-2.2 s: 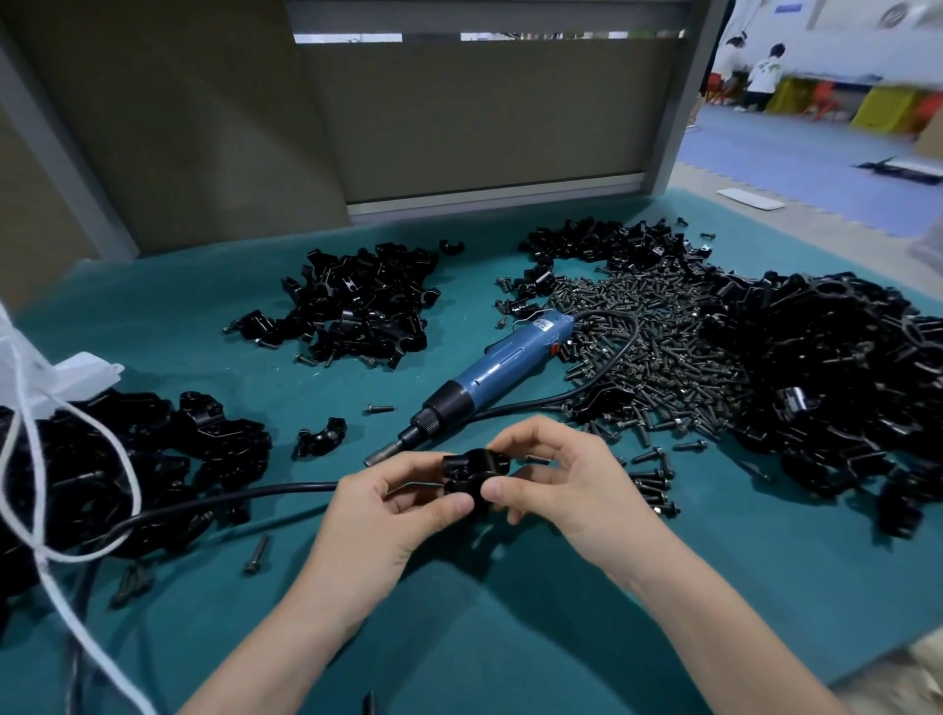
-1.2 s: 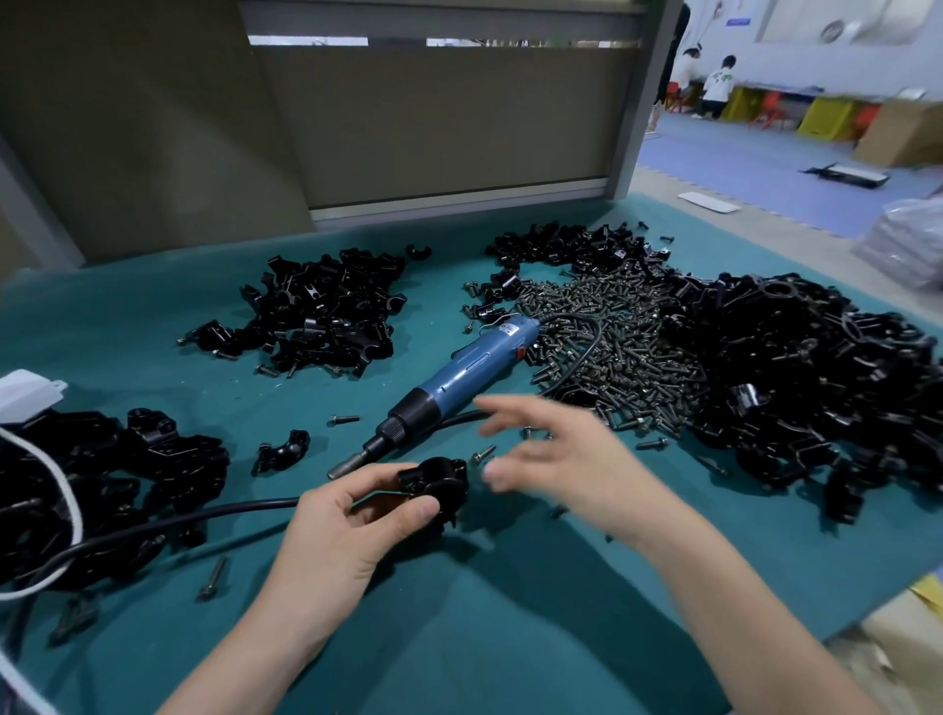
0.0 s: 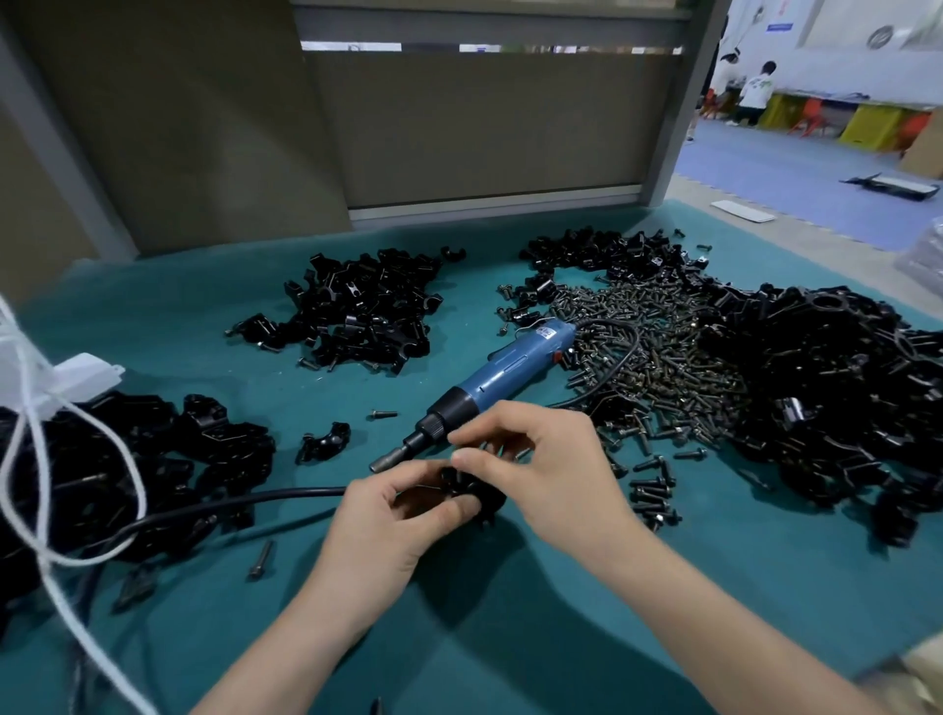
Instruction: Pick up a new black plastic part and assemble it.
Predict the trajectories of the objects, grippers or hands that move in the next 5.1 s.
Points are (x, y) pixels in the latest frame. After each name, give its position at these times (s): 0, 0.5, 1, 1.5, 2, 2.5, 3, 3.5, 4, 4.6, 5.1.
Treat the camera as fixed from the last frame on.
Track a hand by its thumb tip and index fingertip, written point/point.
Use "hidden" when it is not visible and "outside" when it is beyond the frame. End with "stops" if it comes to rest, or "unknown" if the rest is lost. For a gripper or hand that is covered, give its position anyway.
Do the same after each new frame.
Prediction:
black plastic clamp: (474, 491) (482, 482) (482, 497) (485, 500) (485, 489) (480, 486) (478, 486) (479, 485) (485, 489) (489, 491) (466, 470)
metal screw: (452, 453) (443, 477) (454, 480) (459, 487) (460, 483) (454, 479) (452, 478) (454, 477) (464, 478) (467, 482) (449, 451)
left hand: (478, 505)/(480, 463) (480, 508)/(481, 473) (484, 519)/(491, 466) (485, 522)/(493, 471) (480, 522)/(479, 469) (477, 517)/(474, 465) (487, 508)/(477, 463) (477, 513)/(479, 458) (483, 519)/(483, 460) (493, 519)/(487, 466) (472, 474)/(471, 438)
right hand: (453, 455)/(451, 444) (445, 476)/(451, 469) (453, 478)/(451, 467) (459, 462)/(482, 455) (588, 363)/(568, 368) (566, 338)/(563, 337) (491, 446)/(481, 446) (491, 453)/(484, 449) (499, 464)/(499, 458) (493, 467)/(499, 495) (477, 436)/(479, 470)

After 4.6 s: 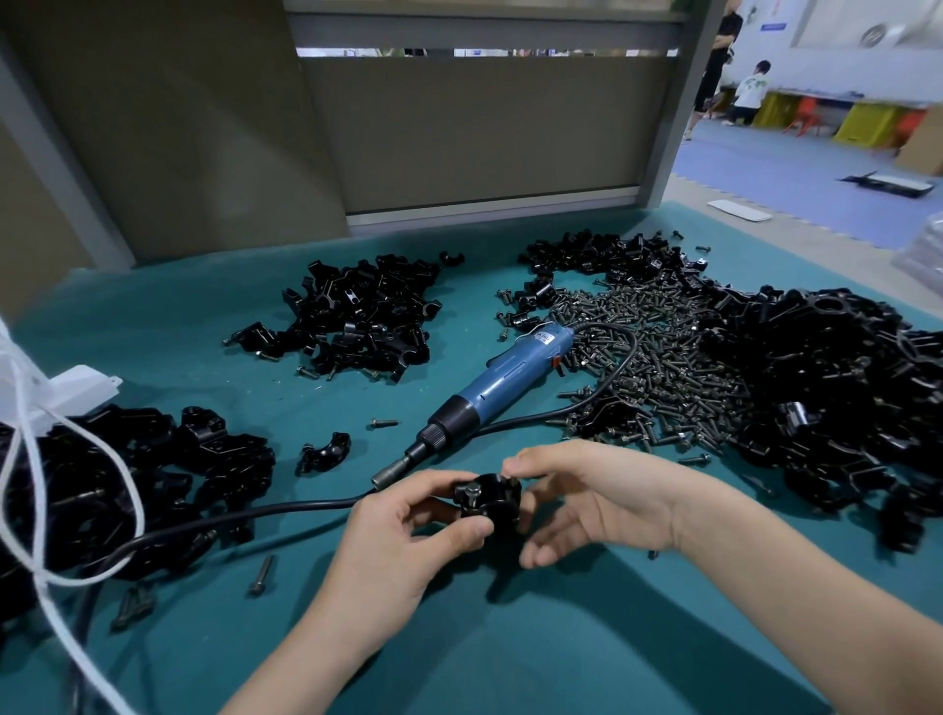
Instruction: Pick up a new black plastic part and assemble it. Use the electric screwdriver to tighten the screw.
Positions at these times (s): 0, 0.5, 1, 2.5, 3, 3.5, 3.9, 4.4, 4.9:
black plastic clamp: (492, 503) (468, 483) (384, 486) (347, 466) (352, 469) (367, 478) (375, 485) stops
blue electric screwdriver: (488, 394) (488, 394) (488, 394) (542, 329) (515, 313) (520, 312) (521, 315) (518, 316) (511, 312)
metal screw: (470, 494) (451, 464) (368, 460) (339, 445) hidden hidden hidden hidden hidden
metal screw: (507, 479) (494, 464) (409, 445) (357, 440) hidden hidden hidden hidden hidden
left hand: (496, 532)/(490, 478) (475, 488)/(473, 450) (403, 463)/(403, 452) (402, 448)/(372, 453) (398, 456)/(379, 460) (409, 473)/(389, 473) (419, 485)/(400, 485) stops
right hand: (496, 479)/(502, 507) (479, 447)/(482, 483) (404, 455)/(382, 407) (566, 267)/(551, 265) (540, 235)/(514, 244) (540, 232)/(513, 240) (540, 239)/(513, 245) (538, 244)/(511, 245) (543, 237)/(507, 234)

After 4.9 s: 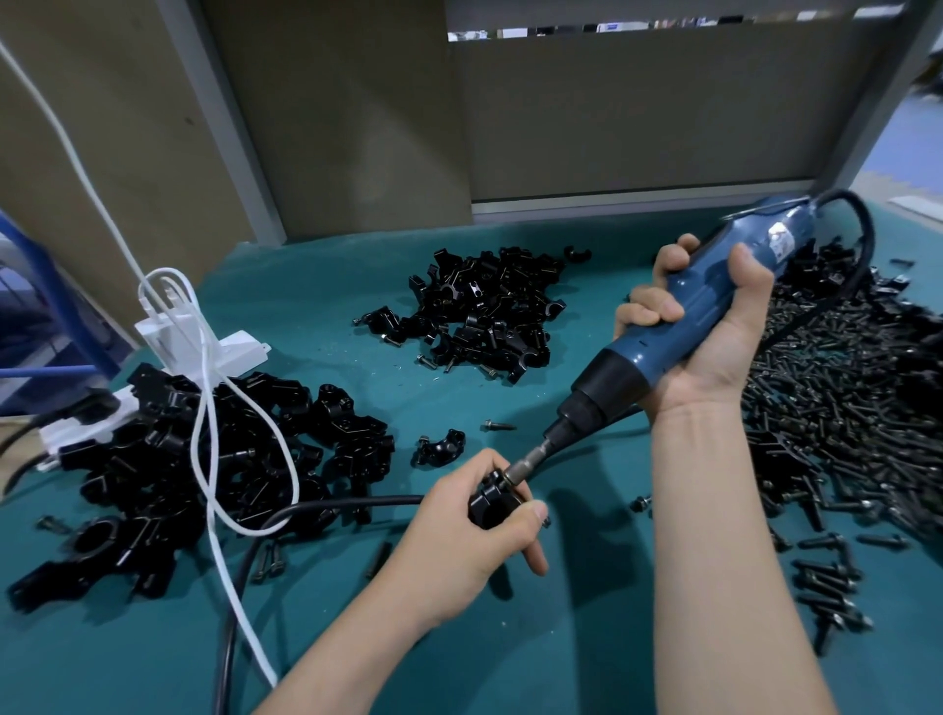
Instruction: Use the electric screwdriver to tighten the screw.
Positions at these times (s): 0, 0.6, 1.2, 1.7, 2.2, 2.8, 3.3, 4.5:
black plastic clamp: (495, 501) (494, 504) (493, 505) (492, 541) (471, 510) (474, 512) (478, 515) (469, 516)
blue electric screwdriver: (670, 332) (663, 334) (657, 333) (695, 341) (714, 339) (677, 332) (677, 334) (653, 339)
left hand: (545, 510)/(522, 508) (543, 510)/(522, 509) (549, 511)/(521, 510) (536, 488)/(552, 533) (510, 479)/(513, 497) (516, 473)/(510, 498) (514, 473)/(521, 520) (509, 479)/(510, 511)
right hand: (744, 252)/(680, 241) (729, 256)/(668, 245) (716, 257)/(659, 247) (764, 267)/(715, 241) (792, 263)/(745, 241) (738, 251)/(695, 238) (739, 249)/(694, 234) (706, 260)/(657, 245)

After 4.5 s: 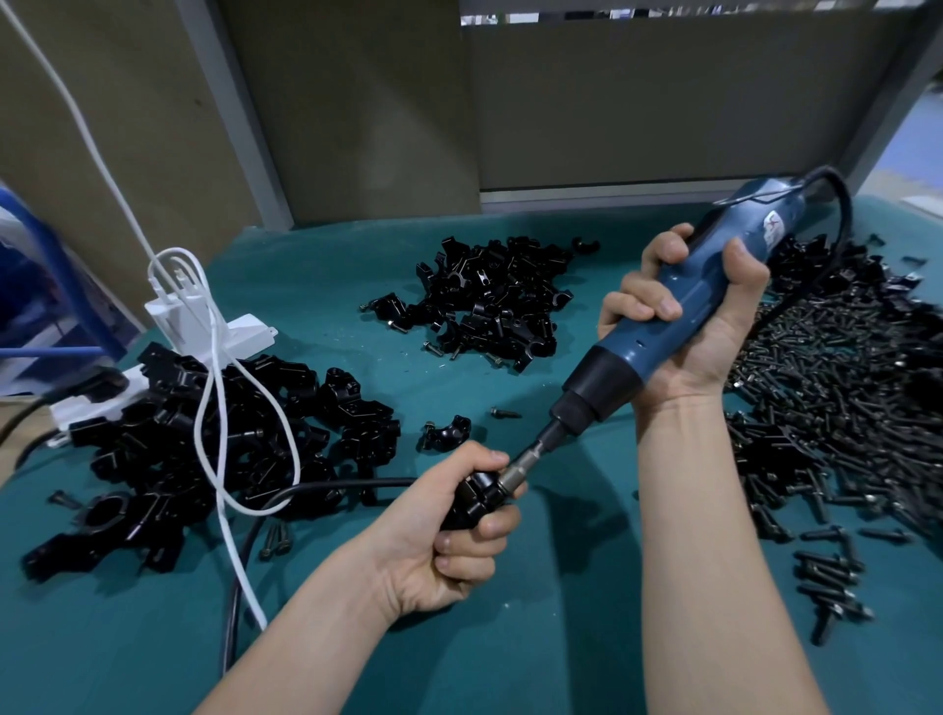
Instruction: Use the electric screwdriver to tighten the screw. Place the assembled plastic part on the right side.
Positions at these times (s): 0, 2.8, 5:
black plastic clamp: (474, 498) (402, 355) hidden
blue electric screwdriver: (663, 327) (737, 385) (635, 398)
left hand: (515, 463)/(515, 495) (430, 370)/(427, 345) (749, 252)/(733, 243)
right hand: (721, 247)/(671, 233) (776, 312)/(744, 287) (719, 290)/(788, 266)

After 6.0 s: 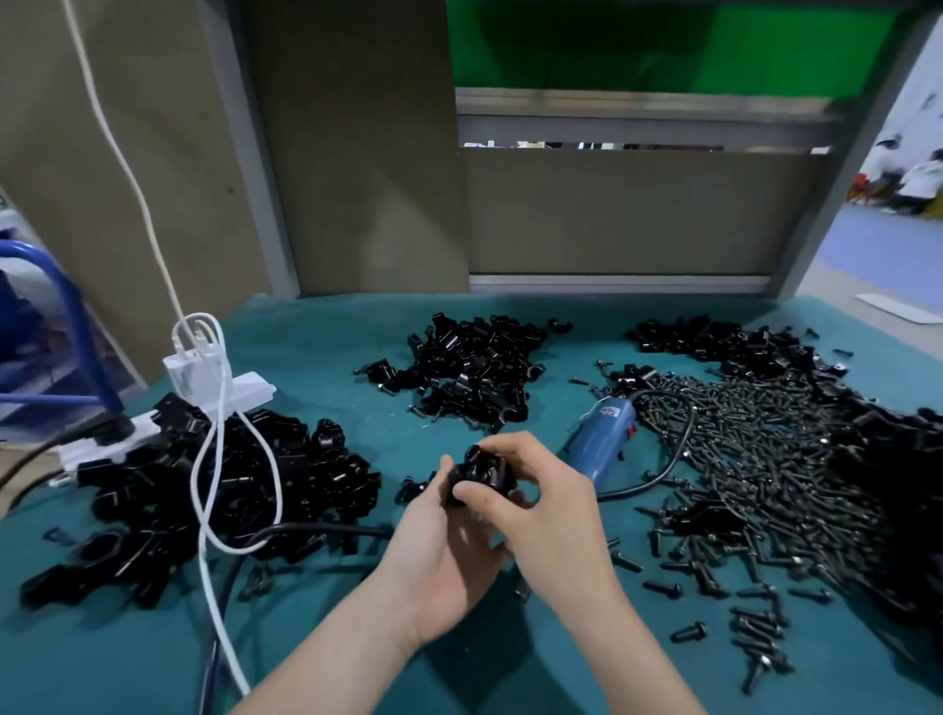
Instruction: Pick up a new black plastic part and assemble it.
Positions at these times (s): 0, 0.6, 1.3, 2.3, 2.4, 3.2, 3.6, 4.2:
black plastic clamp: (483, 475) (495, 516) (490, 516) (491, 530) stops
left hand: (451, 453)/(515, 461) (481, 535)/(483, 493) (487, 550)/(481, 492) (485, 562)/(489, 524) (484, 559)/(489, 526) (482, 548)/(485, 529) stops
right hand: (452, 487)/(470, 458) (469, 526)/(464, 479) (490, 534)/(481, 488) (498, 562)/(488, 515) (499, 562)/(491, 514) (512, 408)/(487, 401) (455, 401)/(433, 403) (444, 390)/(441, 396)

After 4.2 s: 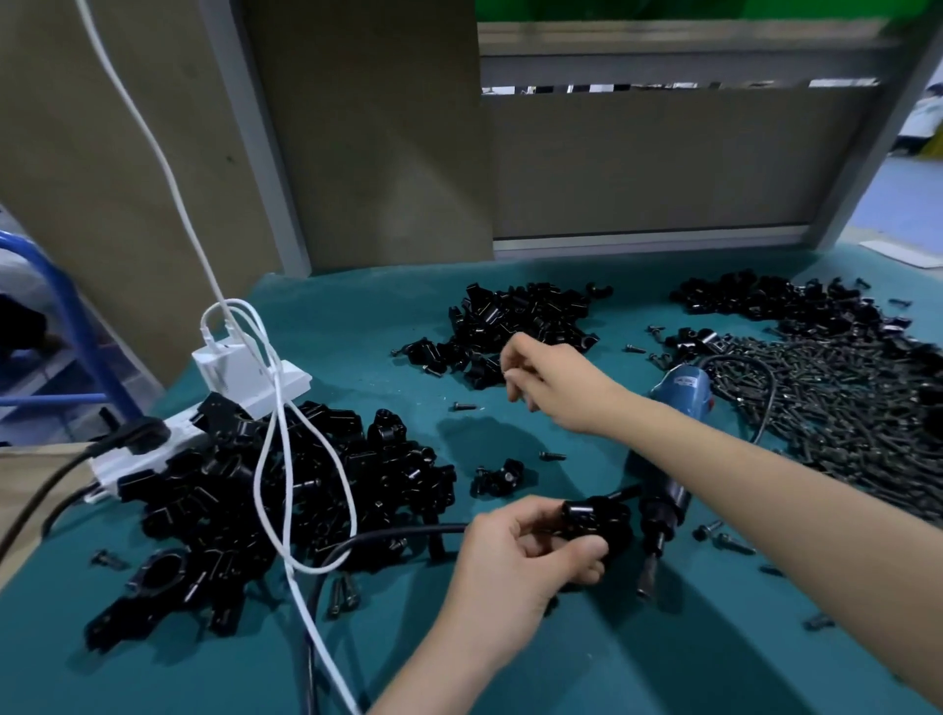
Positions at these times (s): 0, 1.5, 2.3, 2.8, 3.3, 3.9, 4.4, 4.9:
left hand: (596, 546)/(596, 525) (597, 547)/(590, 525) (586, 545)/(605, 530) (596, 551)/(613, 512) (615, 567)/(610, 506) (590, 558)/(601, 516) (584, 558)/(603, 519) (593, 555)/(610, 513)
right hand: (510, 370)/(508, 377) (466, 385)/(456, 381) (567, 499)/(557, 486) (568, 511)/(558, 502) (537, 536)/(598, 508) (777, 384)/(774, 382) (724, 382)/(715, 388) (712, 394)/(707, 386)

